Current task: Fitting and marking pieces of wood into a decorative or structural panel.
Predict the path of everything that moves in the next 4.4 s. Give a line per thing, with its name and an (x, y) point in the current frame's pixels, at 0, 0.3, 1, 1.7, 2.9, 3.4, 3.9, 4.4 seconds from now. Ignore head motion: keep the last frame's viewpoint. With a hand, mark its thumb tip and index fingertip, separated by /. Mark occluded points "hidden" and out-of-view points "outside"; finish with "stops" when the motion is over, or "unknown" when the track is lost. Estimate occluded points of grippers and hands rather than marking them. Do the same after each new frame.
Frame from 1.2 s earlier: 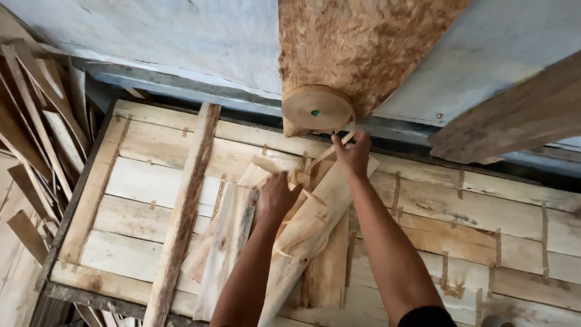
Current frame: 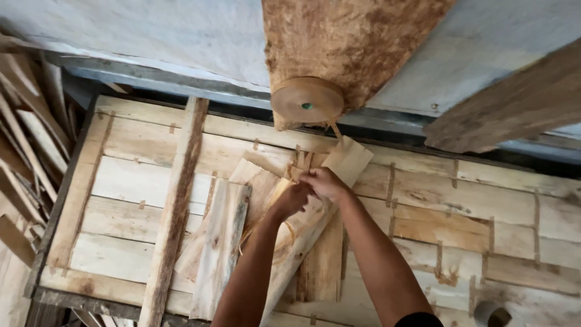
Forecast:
long brown paper tape strip: (295, 175) (298, 177) (311, 181) (309, 232) (309, 241) (321, 247) (323, 253) (323, 253)
small round plastic cup with dark contents: (491, 314) (491, 314) (491, 314) (491, 314) (491, 314) (495, 309) (563, 321) outside
left hand: (308, 191)/(315, 197) (305, 193)/(302, 193) (312, 209)/(301, 188) (355, 255)/(353, 246) (439, 301)/(446, 288) (458, 309)/(475, 300) (498, 303)/(491, 291) outside/(532, 320)
right hand: (300, 178)/(298, 183) (300, 180)/(307, 185) (314, 201)/(310, 194) (434, 257)/(430, 250) (492, 316)/(499, 301) (519, 318)/(527, 309) outside outside

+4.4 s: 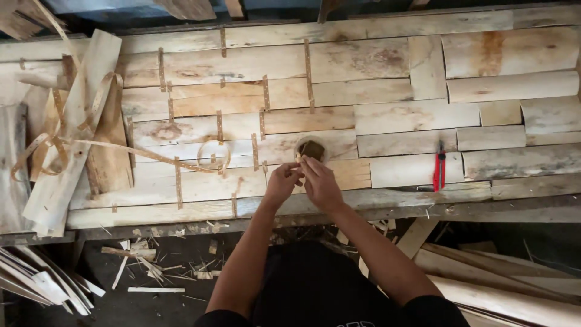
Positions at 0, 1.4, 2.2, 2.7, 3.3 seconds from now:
small round plastic cup with dark contents: (311, 150) (382, 140) (411, 126) stops
short piece of brown paper tape: (298, 167) (354, 148) (407, 131) (401, 130) (396, 130)
left hand: (301, 169)/(301, 166) (352, 150)/(350, 148) (404, 137)/(398, 138) (395, 143)/(392, 141) (395, 140)/(393, 140)
right hand: (307, 179)/(302, 160) (398, 141)/(400, 136) (411, 128)/(415, 129) (401, 127)/(420, 123) (395, 133)/(409, 129)

